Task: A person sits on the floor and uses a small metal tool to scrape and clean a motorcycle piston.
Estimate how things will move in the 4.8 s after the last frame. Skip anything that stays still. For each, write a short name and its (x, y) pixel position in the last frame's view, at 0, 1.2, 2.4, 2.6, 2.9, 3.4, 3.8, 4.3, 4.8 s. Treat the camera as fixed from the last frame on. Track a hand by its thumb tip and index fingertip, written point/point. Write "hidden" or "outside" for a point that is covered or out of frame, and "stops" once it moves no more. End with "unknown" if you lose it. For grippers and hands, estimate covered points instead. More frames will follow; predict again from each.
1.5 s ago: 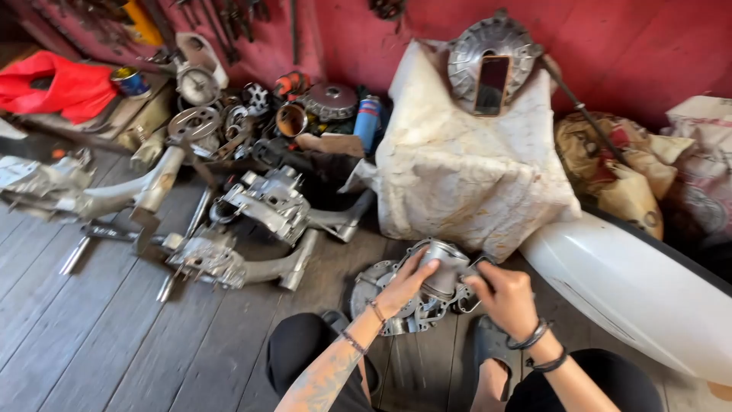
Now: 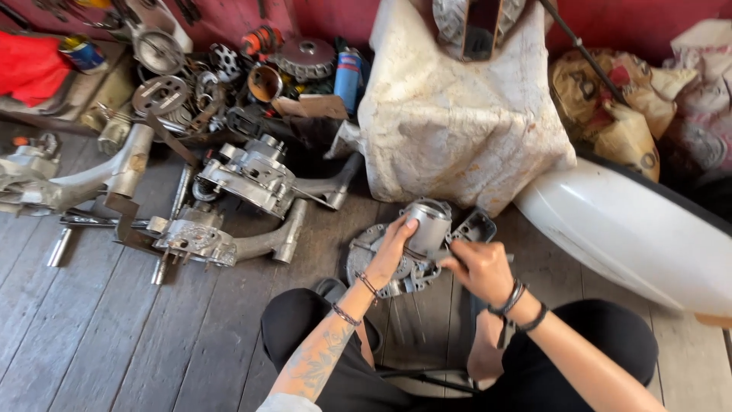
small dark wire brush: (453, 255) (457, 253) (471, 234) (462, 253) (472, 238) (461, 255) (467, 252) (463, 257) (471, 243)
left hand: (420, 215)/(418, 208) (418, 215)/(408, 209) (441, 236)/(431, 215) (416, 213)/(428, 198) (426, 221)/(433, 213) (421, 217)/(410, 211) stops
right hand: (441, 259)/(454, 255) (435, 256)/(449, 254) (461, 229)/(469, 248) (443, 254)/(458, 261) (457, 236)/(468, 246) (436, 260)/(453, 259) (443, 253)/(457, 254) (438, 260)/(455, 260) (452, 244)/(463, 243)

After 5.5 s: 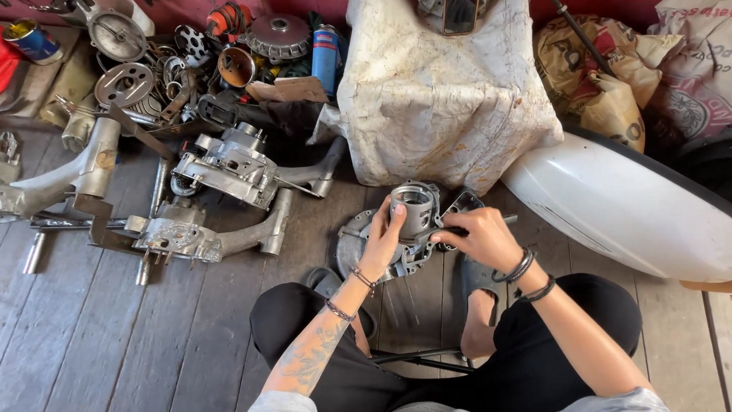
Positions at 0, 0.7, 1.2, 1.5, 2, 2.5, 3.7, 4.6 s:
silver motorcycle piston: (412, 214) (416, 218) (414, 222) (416, 222) (418, 219) (416, 215) (417, 213) (403, 233)
small dark wire brush: (460, 230) (473, 216) (464, 209) (467, 211) (468, 209) (466, 208) (464, 208) (437, 232)
left hand: (408, 198)/(396, 186) (395, 207)/(398, 197) (401, 208)/(410, 199) (406, 215)/(407, 198) (410, 210)/(417, 191) (409, 206)/(414, 187) (409, 204)/(414, 187) (401, 225)/(396, 209)
right hand: (434, 237)/(449, 229) (450, 221)/(467, 222) (445, 223)/(460, 209) (446, 228)/(461, 213) (444, 223)/(460, 208) (440, 225)/(460, 210) (435, 223)/(455, 208) (413, 252)/(426, 212)

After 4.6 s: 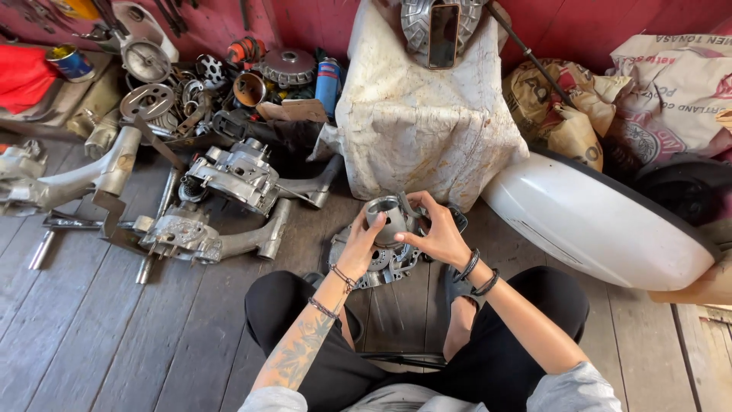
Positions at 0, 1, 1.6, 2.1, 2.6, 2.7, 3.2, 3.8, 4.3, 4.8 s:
silver motorcycle piston: (387, 222) (413, 375) (402, 378) (406, 385) (406, 396) (412, 400) outside (407, 410) outside outside
small dark wire brush: (414, 217) (457, 409) outside (454, 408) (465, 402) outside outside (473, 409) outside (465, 410)
left hand: (384, 213)/(382, 203) (400, 362)/(399, 332) (385, 358)/(396, 331) (395, 363)/(401, 332) (390, 389)/(411, 346) (401, 401)/(416, 355) outside/(410, 361) outside/(406, 359) outside/(417, 379) outside/(423, 390)
right hand: (393, 234)/(405, 202) (457, 408)/(452, 392) outside outside/(450, 406) (460, 402)/(447, 401) outside outside outside outside/(452, 409) outside/(456, 404)

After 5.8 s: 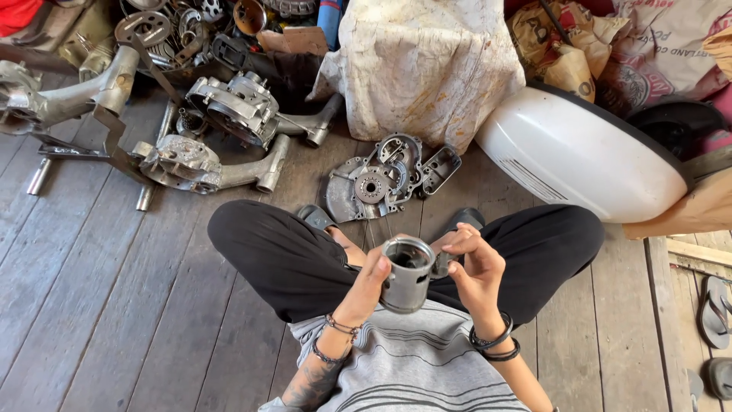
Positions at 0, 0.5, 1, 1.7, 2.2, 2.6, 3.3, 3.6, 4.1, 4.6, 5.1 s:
silver motorcycle piston: (405, 274) (400, 274) (393, 270) (401, 275) (394, 256) (398, 250) (395, 257) (391, 253) (394, 265) stops
small dark wire brush: (447, 260) (440, 274) (430, 281) (448, 265) (443, 270) (448, 263) (444, 264) (438, 264) (466, 249) (466, 262) (474, 266)
left hand: (381, 258)/(396, 244) (386, 251)/(414, 233) (368, 251)/(402, 233) (385, 258)/(407, 240) (389, 250)/(392, 228) (388, 247)/(396, 219) (406, 266)/(404, 243) (384, 253)/(377, 225) (382, 256)/(382, 234) (375, 258)/(375, 233) (373, 258)/(369, 232)
right hand: (445, 266)/(443, 252) (432, 286)/(432, 264) (430, 293)/(431, 282) (443, 275)/(445, 264) (423, 283)/(430, 272) (425, 274)/(438, 267) (426, 277)/(436, 265) (419, 284)/(428, 272) (481, 233)/(454, 255) (485, 239)/(462, 262) (493, 255)/(465, 280)

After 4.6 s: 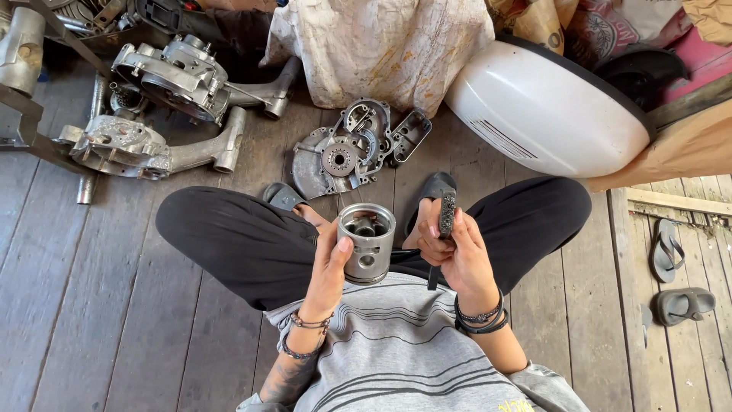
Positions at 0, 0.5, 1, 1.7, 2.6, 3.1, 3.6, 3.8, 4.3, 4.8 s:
small dark wire brush: (441, 235) (450, 237) (461, 249) (422, 231) (408, 240) (419, 241) (425, 241) (431, 234) stops
left hand: (346, 237)/(344, 209) (344, 237)/(337, 208) (340, 239)/(337, 216) (380, 255)/(356, 207) (378, 259)/(372, 206) (383, 262)/(383, 207) (389, 270)/(382, 212) (389, 267)/(382, 212) (392, 271)/(375, 206) (383, 267)/(371, 205)
right hand: (460, 208)/(437, 235) (469, 225)/(441, 252) (496, 227)/(463, 265) (442, 235)/(408, 253) (407, 246)/(402, 246) (407, 264)/(409, 240) (412, 268)/(416, 238) (414, 259)/(417, 230) (409, 261)/(419, 229) (409, 254)/(419, 226)

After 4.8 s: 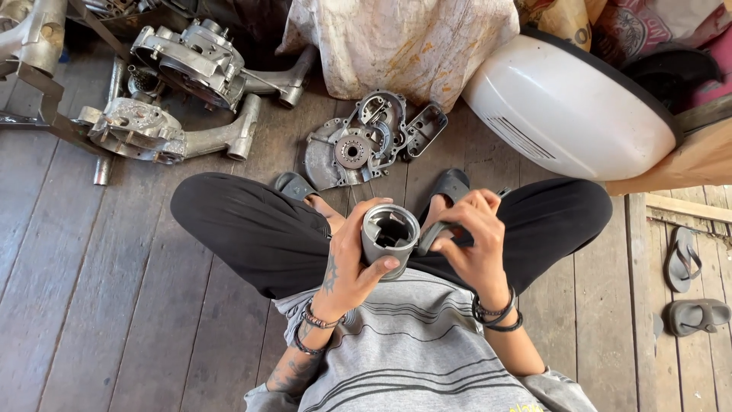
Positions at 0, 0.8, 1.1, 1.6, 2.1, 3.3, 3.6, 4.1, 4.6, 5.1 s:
silver motorcycle piston: (389, 240) (389, 239) (388, 239) (389, 239) (383, 248) (383, 232) (382, 235) (385, 227) (382, 227) (375, 222)
small dark wire brush: (447, 228) (448, 224) (446, 224) (440, 236) (454, 219) (432, 231) (431, 238) (432, 229) (431, 237) (417, 242)
left hand: (400, 261)/(389, 198) (399, 260)/(389, 198) (399, 261)/(388, 199) (401, 260)/(387, 197) (359, 232)/(395, 198) (386, 244)/(378, 192) (385, 241)/(380, 197) (371, 221)/(382, 188) (382, 233)/(373, 191) (387, 229)/(377, 196)
right hand: (425, 250)/(436, 222) (427, 245)/(436, 218) (427, 245)/(436, 219) (416, 264)/(426, 231) (443, 234)/(440, 219) (413, 251)/(420, 230) (410, 257)/(420, 234) (412, 247)/(421, 227) (407, 257)/(421, 229) (394, 262)/(407, 240)

